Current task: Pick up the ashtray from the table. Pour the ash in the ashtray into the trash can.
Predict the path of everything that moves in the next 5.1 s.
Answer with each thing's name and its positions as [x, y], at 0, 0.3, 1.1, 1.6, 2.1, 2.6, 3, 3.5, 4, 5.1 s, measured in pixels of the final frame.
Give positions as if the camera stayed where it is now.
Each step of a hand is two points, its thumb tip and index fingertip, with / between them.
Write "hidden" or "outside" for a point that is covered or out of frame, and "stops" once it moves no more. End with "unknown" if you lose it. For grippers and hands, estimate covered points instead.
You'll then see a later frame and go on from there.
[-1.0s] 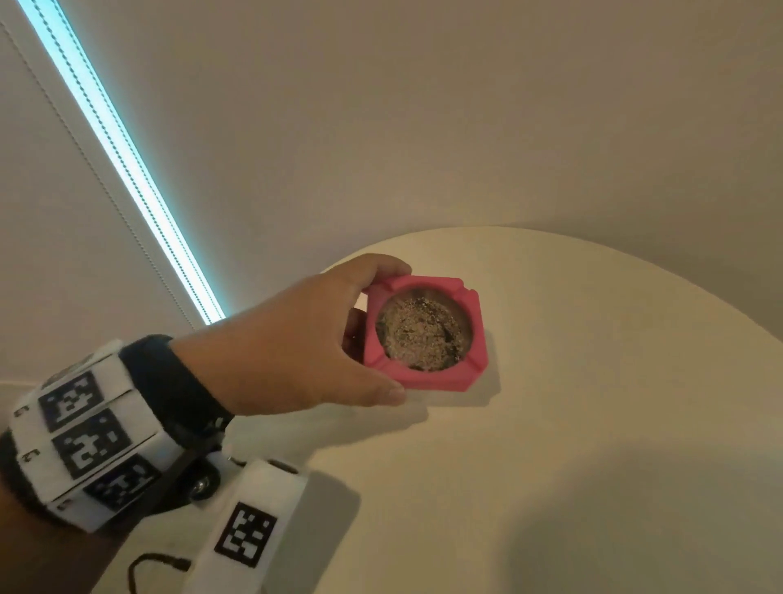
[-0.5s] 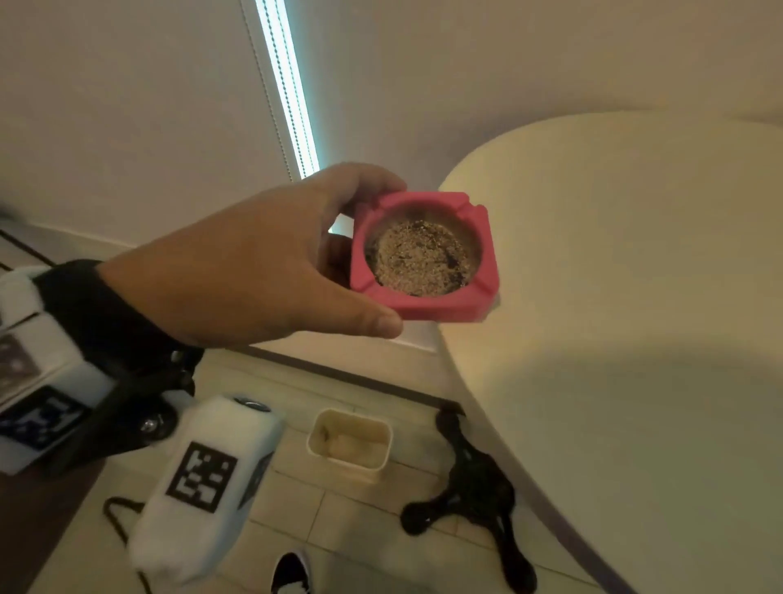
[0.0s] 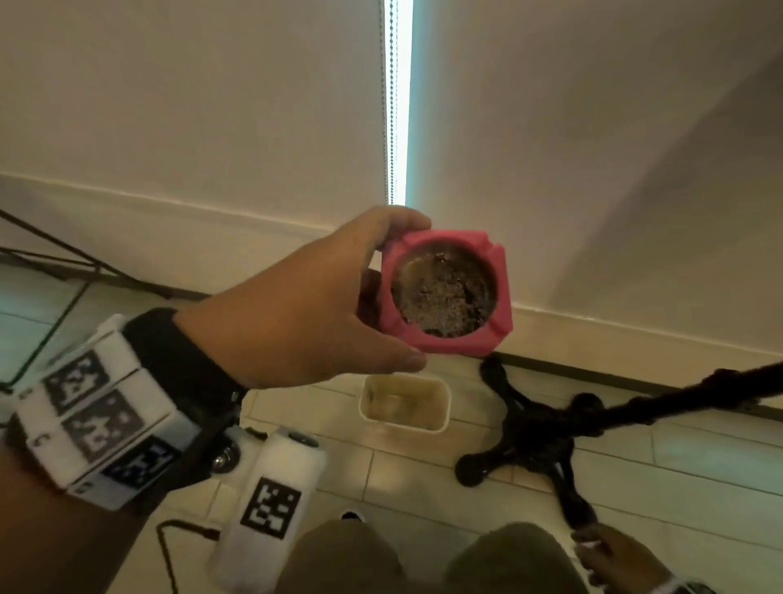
pink square ashtray: hidden [402, 355] [409, 390] [415, 398] [420, 408] [421, 411] [422, 411] [423, 411] [422, 403] [430, 396]

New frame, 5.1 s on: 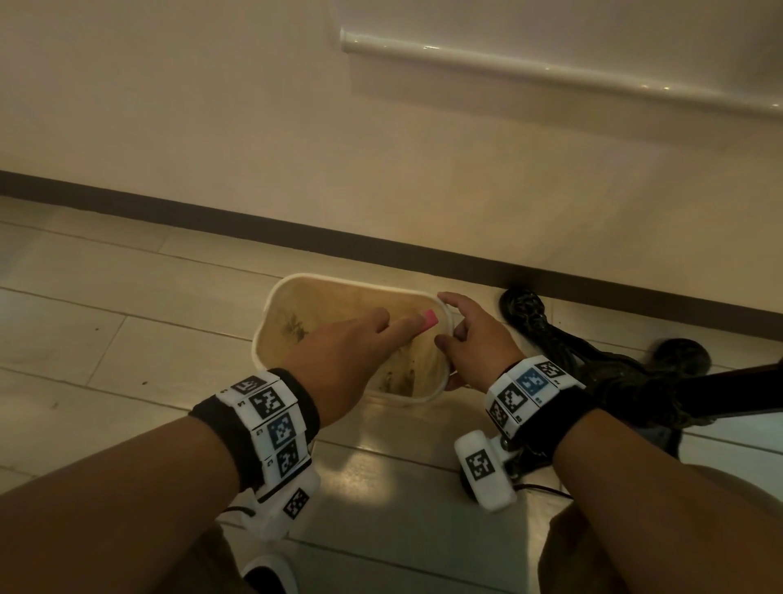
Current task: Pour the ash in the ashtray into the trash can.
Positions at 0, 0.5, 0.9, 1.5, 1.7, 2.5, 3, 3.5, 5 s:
pink square ashtray: [418, 325] [411, 329] [405, 340] [402, 335] [400, 334] [381, 330] [391, 351] [400, 346] [384, 340]
left hand: [373, 363]/[425, 305] [382, 353]/[400, 306] [374, 364]/[385, 344] [377, 353]/[381, 342] [374, 352]/[379, 343] [372, 349]/[360, 334] [381, 365]/[377, 353] [381, 359]/[382, 355] [359, 347]/[353, 342]

